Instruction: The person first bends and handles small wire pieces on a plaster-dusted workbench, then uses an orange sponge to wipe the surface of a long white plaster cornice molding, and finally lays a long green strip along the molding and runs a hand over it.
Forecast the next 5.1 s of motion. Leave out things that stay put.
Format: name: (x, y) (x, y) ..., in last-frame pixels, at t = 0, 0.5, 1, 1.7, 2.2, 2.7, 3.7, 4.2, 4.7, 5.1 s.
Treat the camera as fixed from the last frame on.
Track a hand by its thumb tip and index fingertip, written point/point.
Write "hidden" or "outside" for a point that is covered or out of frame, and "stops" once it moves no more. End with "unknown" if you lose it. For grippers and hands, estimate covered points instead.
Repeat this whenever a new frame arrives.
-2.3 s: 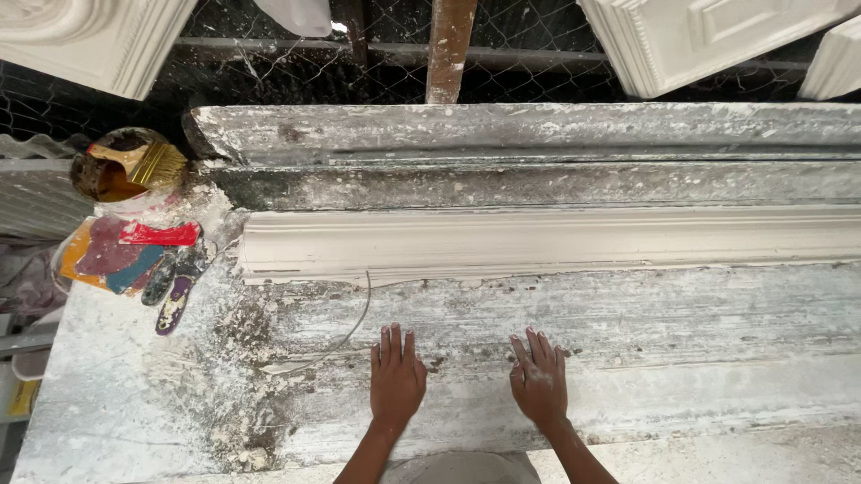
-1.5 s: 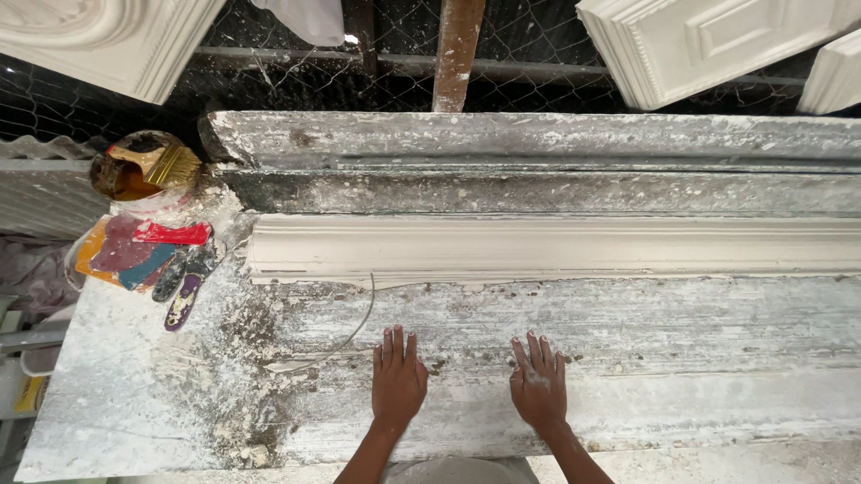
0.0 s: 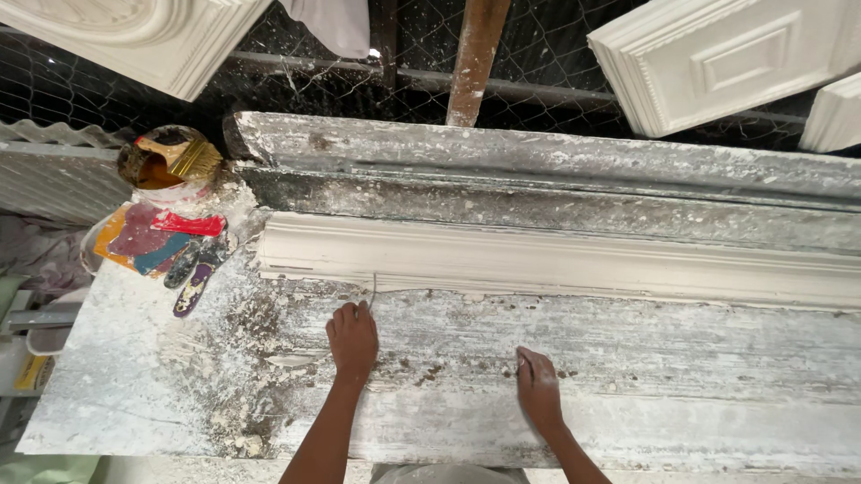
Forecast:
thin green wire strip: (366, 312) (491, 350) (539, 349) (550, 334) (539, 343) (539, 354) (547, 348) (547, 349) (551, 355) (547, 360)
left hand: (369, 315)/(362, 302) (481, 363)/(471, 366) (533, 369)/(528, 363) (550, 340)/(546, 336) (537, 339)/(539, 346) (535, 339)/(539, 350) (545, 348)/(546, 342) (546, 353)/(542, 350) (554, 356)/(547, 348) (549, 364)/(536, 359)
right hand: (523, 360)/(519, 349) (489, 348)/(482, 341) (540, 342)/(531, 339) (547, 336)/(541, 340) (542, 346)/(539, 346) (540, 350)/(535, 353) (551, 344)/(541, 341) (551, 346)/(542, 351) (554, 347)/(545, 349) (547, 356)/(549, 361)

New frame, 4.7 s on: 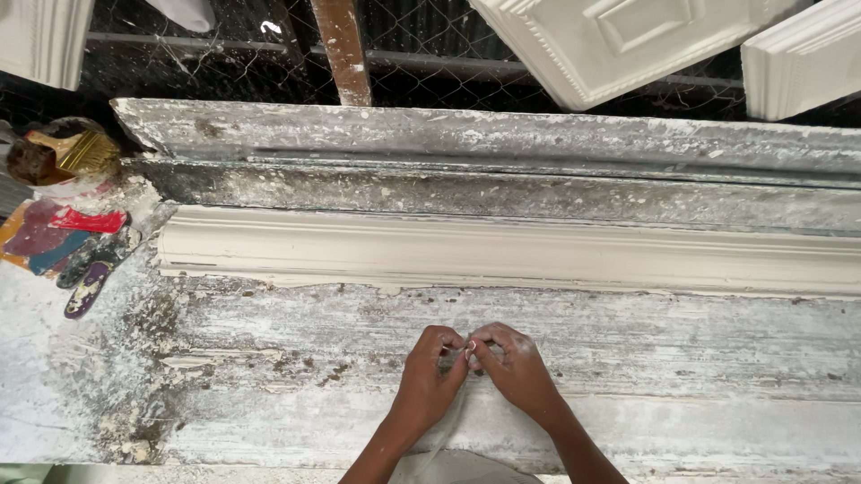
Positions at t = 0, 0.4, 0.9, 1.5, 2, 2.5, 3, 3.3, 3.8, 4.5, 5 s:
thin green wire strip: (467, 352) (464, 357) (463, 365) (468, 354) (465, 348) (546, 329) (497, 358) (471, 353) (471, 366) (591, 318) (488, 363)
green wire strand: hidden hidden hidden hidden hidden hidden (381, 305) (385, 324) stops
green wire strand: hidden hidden hidden hidden hidden hidden hidden hidden hidden (358, 323) (384, 334)
left hand: (468, 353)/(462, 344) (469, 361)/(455, 356) (469, 365)/(456, 365) (460, 347)/(462, 347) (459, 344)/(460, 338) (376, 313)/(388, 323) (397, 304)/(392, 289) (468, 340)/(470, 330) (466, 342)/(466, 340) (363, 318)/(375, 327) (419, 320)/(421, 308)
right hand: (474, 343)/(468, 344) (464, 353)/(469, 357) (466, 357)/(472, 358) (474, 348)/(474, 339) (466, 343)/(468, 345) (653, 301)/(640, 321) (525, 326)/(514, 323) (475, 330)/(475, 331) (473, 342)/(475, 345) (682, 305)/(668, 312) (506, 336)/(499, 333)

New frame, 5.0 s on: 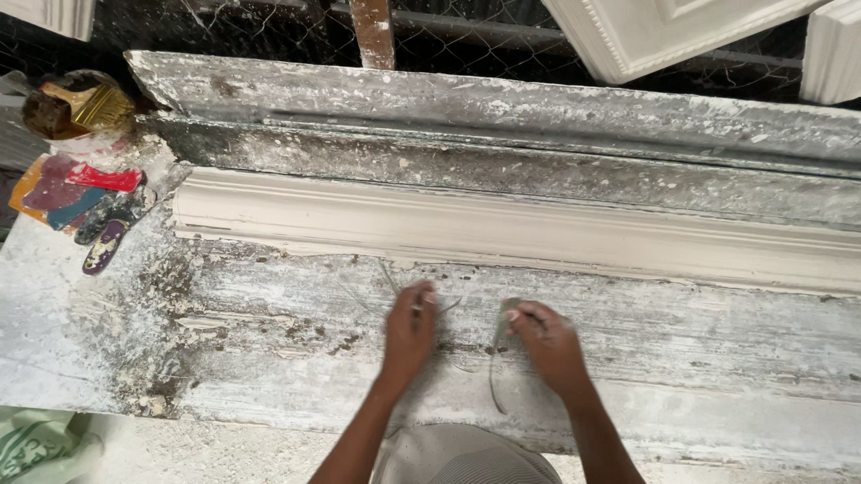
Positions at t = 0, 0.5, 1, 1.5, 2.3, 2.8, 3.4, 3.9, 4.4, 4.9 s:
thin green wire strip: (498, 343) (481, 347) (474, 340) (619, 320) (494, 328) (480, 327) (482, 329) (482, 315) (503, 303) (480, 331)
left hand: (430, 296)/(432, 284) (476, 324)/(477, 316) (459, 319)/(462, 321) (348, 291)/(343, 290) (449, 323)/(470, 337) (476, 338)/(487, 364) (458, 354)/(479, 326) (444, 328)/(450, 332) (475, 338)/(477, 335) (493, 377)/(498, 375)
right hand: (518, 317)/(511, 313) (487, 325)/(486, 321) (485, 341)/(486, 342) (702, 300)/(696, 304) (500, 317)/(487, 316) (491, 318)/(469, 319) (477, 339)/(476, 328) (508, 316)/(486, 308) (491, 319)/(478, 313) (501, 362)/(487, 359)

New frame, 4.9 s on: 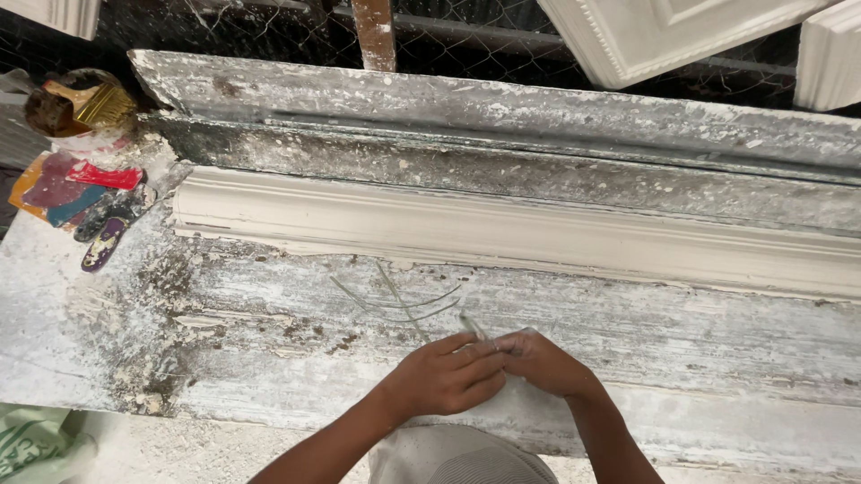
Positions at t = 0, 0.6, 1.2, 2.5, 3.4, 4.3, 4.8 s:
thin green wire strip: (478, 332) (479, 343) (488, 335) (443, 329) (325, 333) (347, 337) (344, 318)
left hand: (490, 376)/(495, 375) (475, 338)/(481, 343) (478, 328)/(485, 329) (438, 326)/(441, 329) (310, 345)/(314, 339) (321, 341)/(329, 358) (300, 333)/(311, 328)
right hand: (498, 363)/(484, 360) (479, 336)/(484, 337) (491, 337)/(500, 333) (449, 325)/(452, 320) (336, 321)/(335, 318) (374, 312)/(383, 320) (376, 280)/(371, 282)

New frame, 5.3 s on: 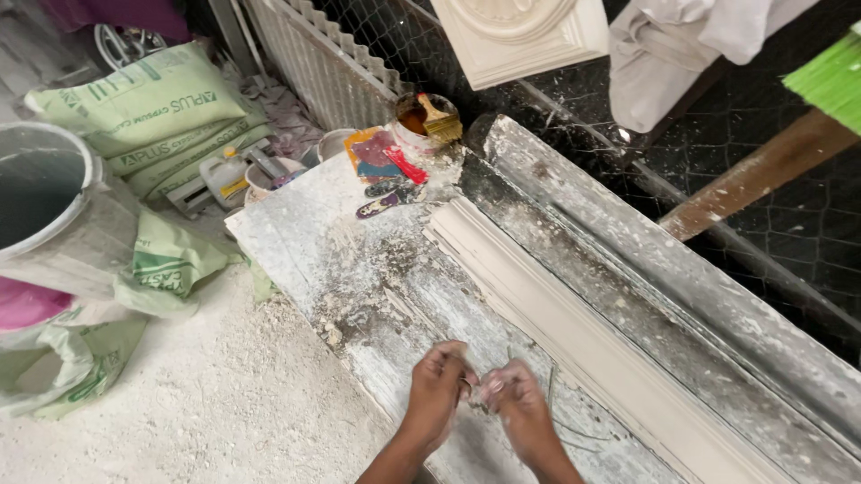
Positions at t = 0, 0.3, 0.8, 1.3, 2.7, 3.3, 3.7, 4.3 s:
thin green wire strip: (478, 384) (494, 375) (478, 392) (512, 410) (506, 410) (518, 425) (512, 415) (493, 431)
left hand: (462, 357)/(471, 355) (463, 374)/(478, 376) (473, 391)/(471, 384) (498, 430)/(509, 446) (467, 403)/(466, 405) (438, 370)/(434, 363) (485, 420)/(484, 401) (484, 419)/(489, 429)
right hand: (490, 384)/(492, 383) (517, 371)/(519, 372) (495, 391)/(498, 400) (527, 390)/(525, 397) (517, 400)/(517, 405) (511, 414)/(517, 413) (519, 409)/(508, 407) (528, 414)/(515, 416)

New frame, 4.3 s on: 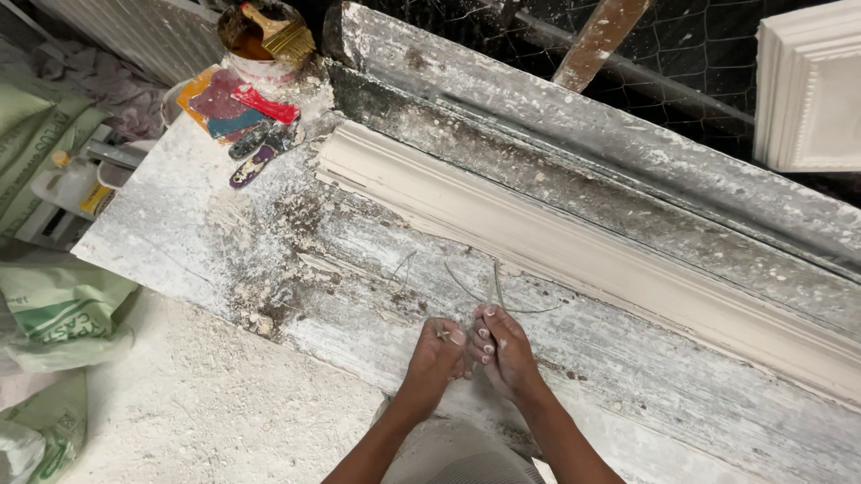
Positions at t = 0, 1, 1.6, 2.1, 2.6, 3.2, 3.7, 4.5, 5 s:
thin green wire strip: (464, 336) (492, 334) (495, 368) (498, 345) (516, 345) (467, 342) (353, 337) (400, 311) (459, 308)
left hand: (452, 331)/(459, 336) (483, 335)/(481, 331) (463, 359)/(468, 353) (481, 358)/(478, 362) (489, 384)/(498, 375) (450, 361)/(454, 366) (344, 332)/(356, 336) (388, 319)/(397, 317) (453, 311)/(463, 312)
right hand: (490, 309)/(480, 315) (491, 315)/(475, 320) (517, 342)/(503, 327) (499, 350)/(486, 342) (502, 365)/(500, 358) (462, 355)/(451, 360) (352, 331)/(355, 325) (406, 308)/(408, 303) (467, 304)/(463, 299)

